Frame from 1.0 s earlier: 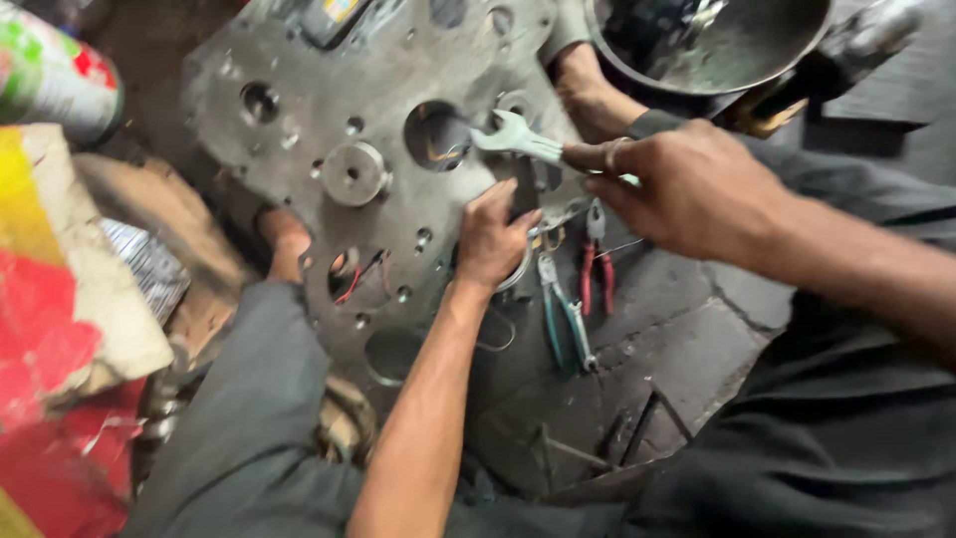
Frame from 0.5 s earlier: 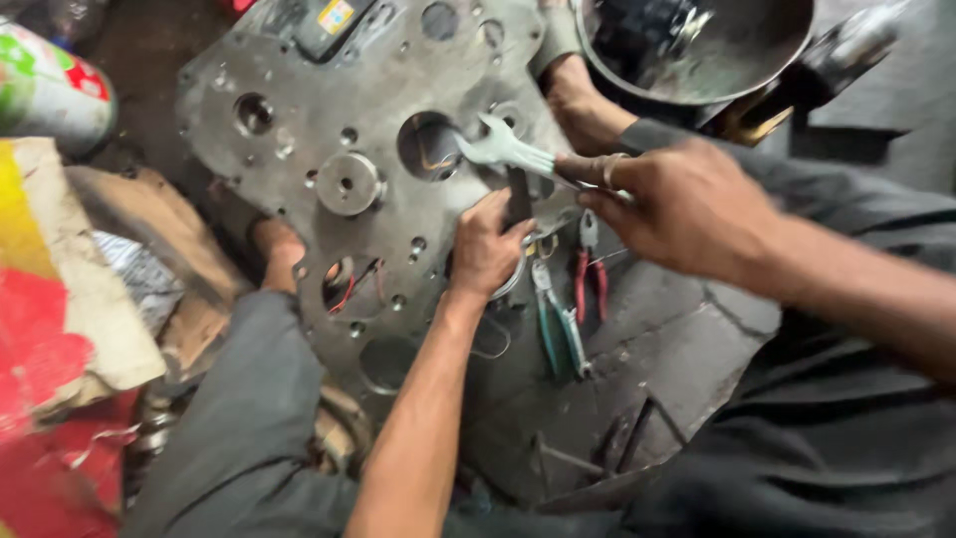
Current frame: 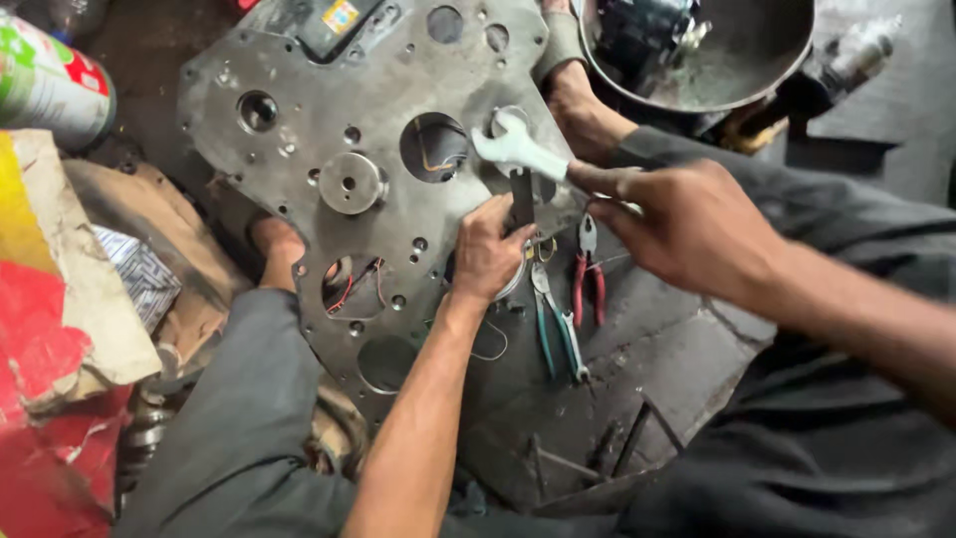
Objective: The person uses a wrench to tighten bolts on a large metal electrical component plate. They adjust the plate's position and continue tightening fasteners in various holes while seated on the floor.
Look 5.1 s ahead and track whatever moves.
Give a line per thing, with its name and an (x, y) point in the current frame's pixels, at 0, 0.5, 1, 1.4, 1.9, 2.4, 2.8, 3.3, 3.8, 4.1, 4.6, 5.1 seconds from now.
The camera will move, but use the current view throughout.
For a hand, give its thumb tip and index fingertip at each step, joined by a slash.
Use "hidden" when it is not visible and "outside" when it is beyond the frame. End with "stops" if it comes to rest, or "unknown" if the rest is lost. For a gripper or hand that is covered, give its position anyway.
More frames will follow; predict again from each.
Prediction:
large silver open-end wrench: (553, 166) (567, 149) (561, 135) (563, 150) (593, 131) (588, 134) (569, 180) (571, 175) (582, 135) (585, 139) (576, 106) (583, 156)
dark flat metal chisel: (523, 200) (530, 192) (532, 187) (524, 195) (539, 191) (543, 197) (537, 206) (533, 202) stops
right hand: (602, 204)/(586, 163) (613, 207)/(603, 176) (601, 195)/(581, 147) (613, 210)/(591, 156) (635, 209)/(623, 149) (635, 210)/(619, 155) (622, 225)/(620, 211) (626, 217)/(600, 172) (624, 206)/(599, 153) (640, 207)/(627, 155) (629, 192)/(617, 126) (629, 210)/(615, 140)

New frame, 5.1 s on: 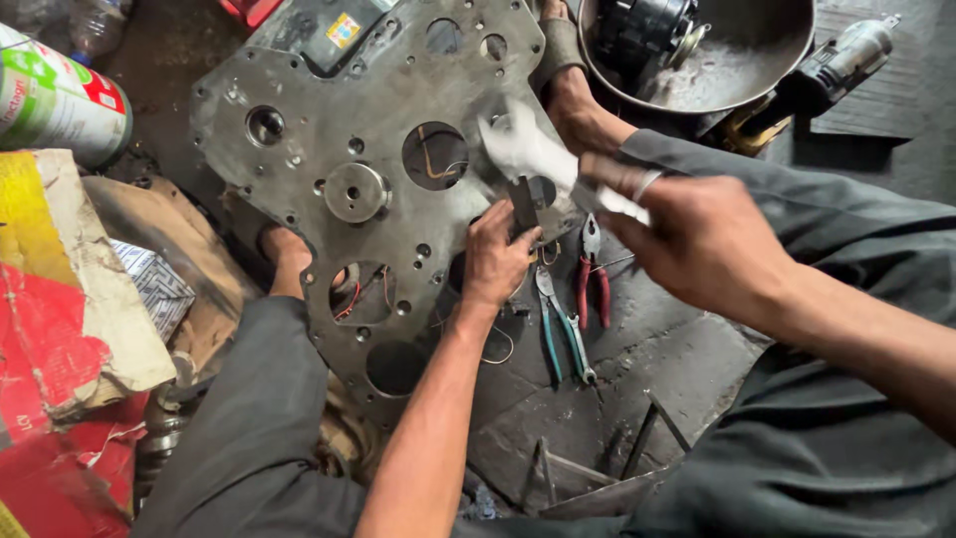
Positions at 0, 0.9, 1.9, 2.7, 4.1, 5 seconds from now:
large silver open-end wrench: (562, 167) (558, 153) (567, 195) (557, 161) (558, 199) (569, 140)
right hand: (609, 218)/(591, 151) (611, 228)/(592, 170) (614, 253)/(584, 196) (605, 237)/(585, 175) (604, 247)/(575, 194) (627, 231)/(621, 182)

